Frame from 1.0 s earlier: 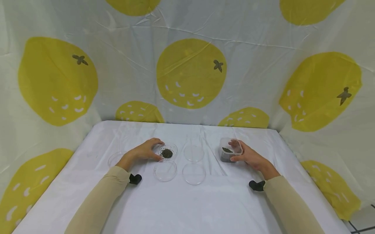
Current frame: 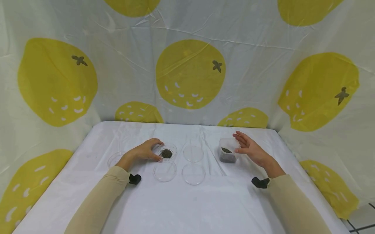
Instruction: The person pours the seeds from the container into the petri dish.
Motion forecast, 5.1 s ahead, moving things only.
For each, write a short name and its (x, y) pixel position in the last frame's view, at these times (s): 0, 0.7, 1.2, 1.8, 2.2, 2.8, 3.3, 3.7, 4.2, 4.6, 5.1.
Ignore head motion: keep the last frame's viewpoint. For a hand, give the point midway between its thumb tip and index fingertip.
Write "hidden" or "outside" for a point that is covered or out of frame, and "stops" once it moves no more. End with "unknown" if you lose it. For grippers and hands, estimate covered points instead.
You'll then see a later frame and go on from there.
right hand: (240, 141) (235, 129) (224, 128) (207, 131) (201, 133) (197, 141) (198, 147) (199, 149) (200, 151) stops

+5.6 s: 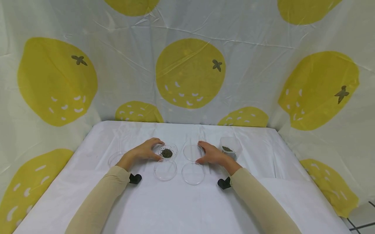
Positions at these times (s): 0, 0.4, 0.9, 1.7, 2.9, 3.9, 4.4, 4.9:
clear petri dish lid: (193, 152) (193, 152) (194, 151) (194, 149) (193, 146) (191, 143) (184, 144) (175, 142)
right hand: (201, 153) (201, 153) (201, 151) (201, 147) (200, 145) (192, 142) (186, 142) (176, 141)

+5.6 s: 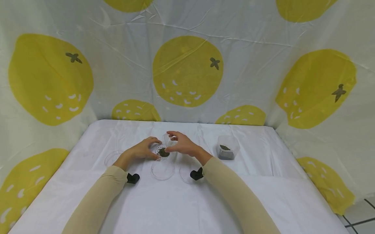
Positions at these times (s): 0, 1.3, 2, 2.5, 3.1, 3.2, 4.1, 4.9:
clear petri dish lid: (168, 142) (161, 146) (160, 148) (160, 149) (161, 149) (161, 149) (164, 150) (164, 150)
left hand: (164, 151) (164, 152) (163, 152) (163, 152) (163, 151) (163, 151) (162, 152) (160, 144)
right hand: (169, 141) (165, 147) (164, 149) (164, 150) (164, 150) (164, 150) (164, 147) (167, 139)

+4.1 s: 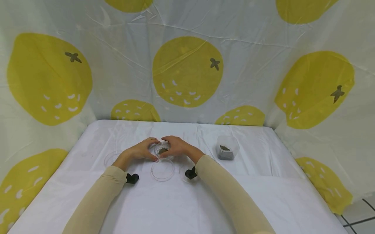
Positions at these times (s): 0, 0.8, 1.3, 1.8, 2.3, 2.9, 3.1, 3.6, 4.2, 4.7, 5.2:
left hand: (162, 152) (160, 144) (159, 140) (157, 137) (153, 138) (152, 146) (151, 151) (152, 161) (155, 164) (158, 167) (161, 171)
right hand: (164, 147) (167, 139) (172, 134) (182, 129) (191, 127) (207, 127) (212, 127) (228, 131) (238, 139) (236, 142) (234, 146)

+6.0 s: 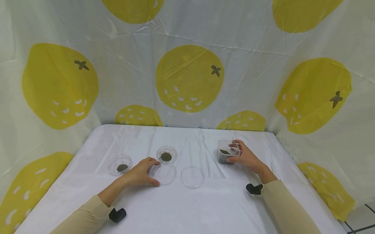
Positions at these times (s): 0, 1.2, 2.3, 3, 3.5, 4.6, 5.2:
clear square container of seeds: (228, 152) (224, 147) (199, 147) (187, 152) (183, 153) (179, 156) (178, 156)
right hand: (234, 151) (229, 146) (204, 145) (191, 151) (187, 153) (183, 155) (182, 157)

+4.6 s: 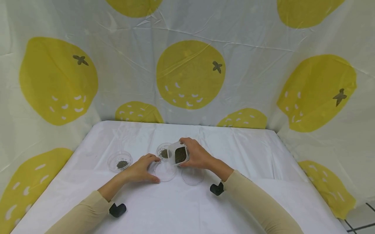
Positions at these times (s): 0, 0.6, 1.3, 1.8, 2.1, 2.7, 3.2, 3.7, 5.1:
clear square container of seeds: (180, 153) (179, 154) (178, 154) (177, 155) (176, 155) (175, 156) stops

